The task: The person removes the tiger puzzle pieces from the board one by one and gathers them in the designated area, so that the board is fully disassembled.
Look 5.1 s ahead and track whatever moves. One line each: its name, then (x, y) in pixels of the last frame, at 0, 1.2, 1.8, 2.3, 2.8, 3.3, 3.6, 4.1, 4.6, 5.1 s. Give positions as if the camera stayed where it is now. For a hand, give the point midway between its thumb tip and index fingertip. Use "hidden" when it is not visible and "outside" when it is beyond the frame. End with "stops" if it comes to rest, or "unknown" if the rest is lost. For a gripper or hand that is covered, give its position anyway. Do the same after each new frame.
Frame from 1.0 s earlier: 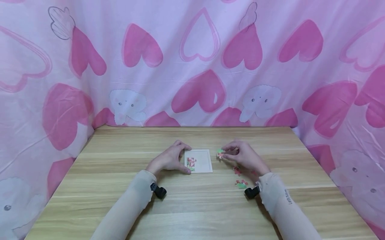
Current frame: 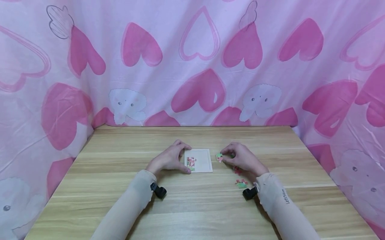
right hand: (222, 159) (217, 150) (200, 148) (194, 156) (193, 161) (193, 163) (192, 163) (192, 162) (192, 162) (194, 159)

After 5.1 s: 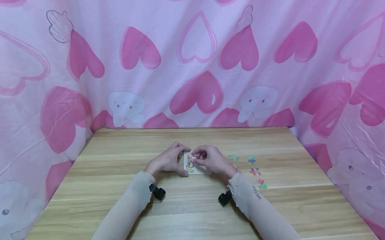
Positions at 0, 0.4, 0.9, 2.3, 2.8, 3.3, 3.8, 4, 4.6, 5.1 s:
red and white edge puzzle piece: (192, 158) (205, 145) (220, 144) (221, 168) (221, 169) (221, 169) (221, 169) (221, 169) (221, 169) hidden
right hand: (193, 160) (205, 147) (221, 146) (223, 171) (223, 171) (222, 170) (225, 159) (223, 153) (209, 147) (195, 156)

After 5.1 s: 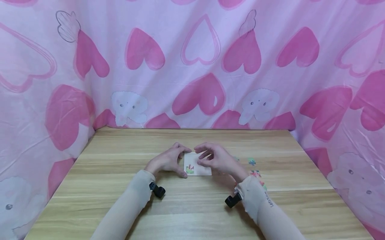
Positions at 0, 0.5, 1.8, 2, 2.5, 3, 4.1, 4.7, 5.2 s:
green-bottomed corner puzzle piece: (190, 170) (190, 170) (191, 169) (190, 169) (190, 169) (191, 169) (215, 148) (226, 166) (223, 179)
right hand: (196, 157) (192, 166) (190, 170) (190, 170) (190, 170) (190, 170) (216, 149) (229, 167) (225, 181)

